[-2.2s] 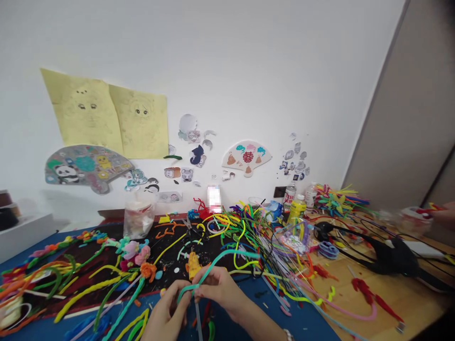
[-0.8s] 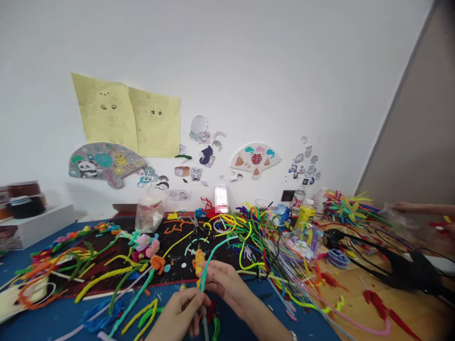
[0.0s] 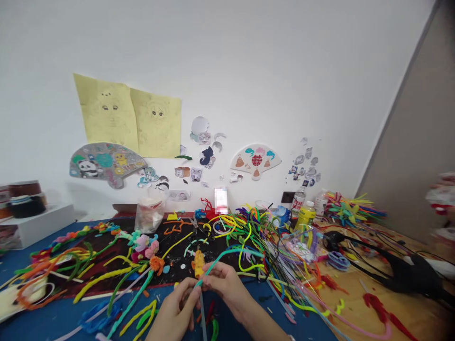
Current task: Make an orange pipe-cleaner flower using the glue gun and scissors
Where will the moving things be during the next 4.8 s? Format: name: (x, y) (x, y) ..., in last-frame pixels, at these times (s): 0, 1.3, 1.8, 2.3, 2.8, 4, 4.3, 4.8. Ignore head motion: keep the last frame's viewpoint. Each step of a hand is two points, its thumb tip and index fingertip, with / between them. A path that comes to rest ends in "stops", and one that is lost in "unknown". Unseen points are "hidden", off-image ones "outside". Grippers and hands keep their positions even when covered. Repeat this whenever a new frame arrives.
teal pipe cleaner: (219, 257) (219, 279) (230, 285) (229, 256) (223, 252) (214, 249) (216, 247) (222, 254)
left hand: (204, 286)/(204, 290) (199, 280)/(197, 297) (196, 278)/(194, 285) (202, 281)/(202, 285) (203, 281)/(206, 284) (209, 292)/(202, 298) (211, 289)/(200, 298) (207, 283)/(200, 296)
right hand: (203, 278)/(203, 269) (197, 301)/(200, 284) (196, 301)/(195, 285) (202, 281)/(202, 278) (204, 282)/(207, 275) (203, 283)/(206, 280) stops

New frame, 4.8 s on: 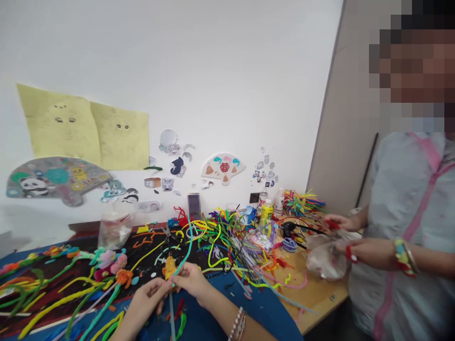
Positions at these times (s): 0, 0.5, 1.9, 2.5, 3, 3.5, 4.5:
teal pipe cleaner: (188, 254) (185, 252) (185, 259) (183, 260) (182, 261) (185, 262) (188, 263)
translucent plastic stick: (172, 316) (172, 313) (171, 309) (171, 312) (170, 313) (170, 327) outside
left hand: (174, 281)/(169, 295) (175, 287)/(170, 295) (170, 288)/(168, 296) (173, 289)/(169, 297) (172, 288)/(171, 298) (173, 290)/(168, 294) (169, 291)/(166, 291)
right hand: (169, 279)/(172, 278) (168, 284)/(172, 282) (167, 285)/(169, 285) (166, 286)/(168, 286) (164, 286)/(166, 287) (165, 283)/(170, 284) (167, 284)/(169, 283)

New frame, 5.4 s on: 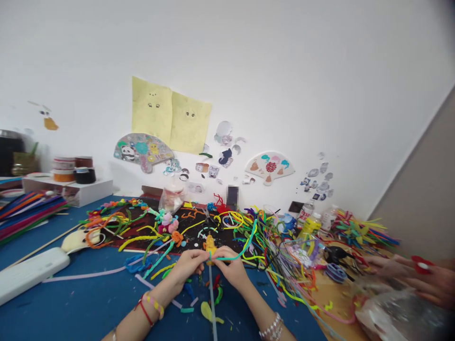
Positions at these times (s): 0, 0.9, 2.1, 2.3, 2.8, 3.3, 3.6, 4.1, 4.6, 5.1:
translucent plastic stick: (213, 301) (213, 301) (212, 287) (214, 283) (215, 278) stops
left hand: (211, 252)/(211, 258) (213, 251)/(209, 260) (211, 253)/(204, 250) (211, 250)/(206, 246) (214, 257)/(218, 250) (215, 257)/(212, 263) (214, 261)/(210, 264) (211, 262)/(210, 264) (213, 259)/(208, 265) (211, 262)/(206, 267)

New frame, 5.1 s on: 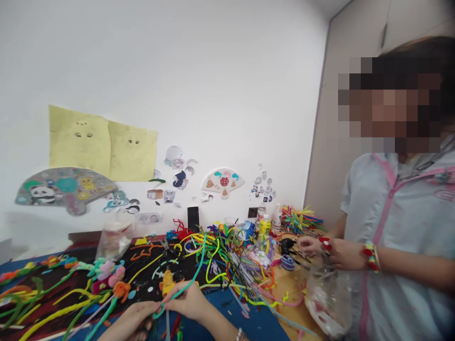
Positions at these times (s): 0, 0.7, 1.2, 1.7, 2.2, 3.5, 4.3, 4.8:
teal pipe cleaner: (193, 278) (185, 278) (195, 277) (196, 278) (195, 279) (199, 305) (195, 300) (199, 288)
translucent plastic stick: (168, 325) (168, 327) (169, 324) (169, 322) (169, 325) outside outside outside
right hand: (161, 309)/(162, 303) (163, 312)/(161, 306) (165, 303)/(167, 303) (164, 302)/(165, 299) (163, 307)/(164, 303) (165, 303)/(164, 301) (163, 304)/(158, 305) (168, 295)/(165, 300)

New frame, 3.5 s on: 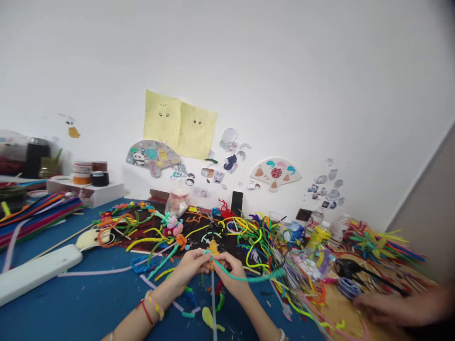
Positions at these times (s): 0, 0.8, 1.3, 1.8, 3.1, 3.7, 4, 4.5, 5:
teal pipe cleaner: (243, 279) (240, 274) (245, 265) (235, 250) (239, 267) (220, 255) (215, 258) (212, 259) (219, 271)
left hand: (215, 254)/(213, 260) (213, 252)/(212, 255) (217, 258)/(218, 257) (218, 257)/(219, 263) (215, 253)/(213, 250) (206, 244)/(205, 245) (206, 244)/(205, 245) (209, 247)/(209, 249) (215, 252)/(216, 254)
right hand: (214, 264)/(213, 262) (213, 264)/(209, 263) (218, 259)/(214, 261) (222, 252)/(221, 253) (217, 264)/(210, 259) (218, 262)/(203, 265) (214, 266)/(200, 279) (215, 262)/(210, 291) (220, 255)/(215, 253)

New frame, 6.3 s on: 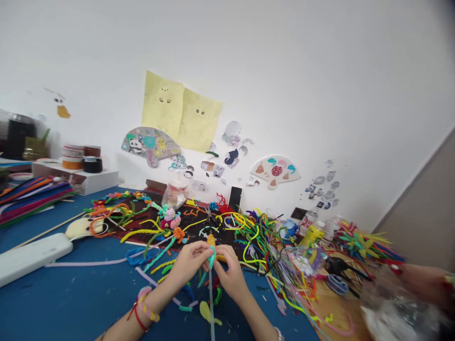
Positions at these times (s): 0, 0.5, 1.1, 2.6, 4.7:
teal pipe cleaner: (213, 258) (216, 258) (215, 256) (216, 261) (228, 251)
translucent plastic stick: (212, 301) (212, 303) (212, 302) (213, 304) (213, 291)
right hand: (215, 260)/(212, 257) (218, 252)/(219, 259) (215, 253)/(215, 258) (211, 261)/(209, 266) unknown

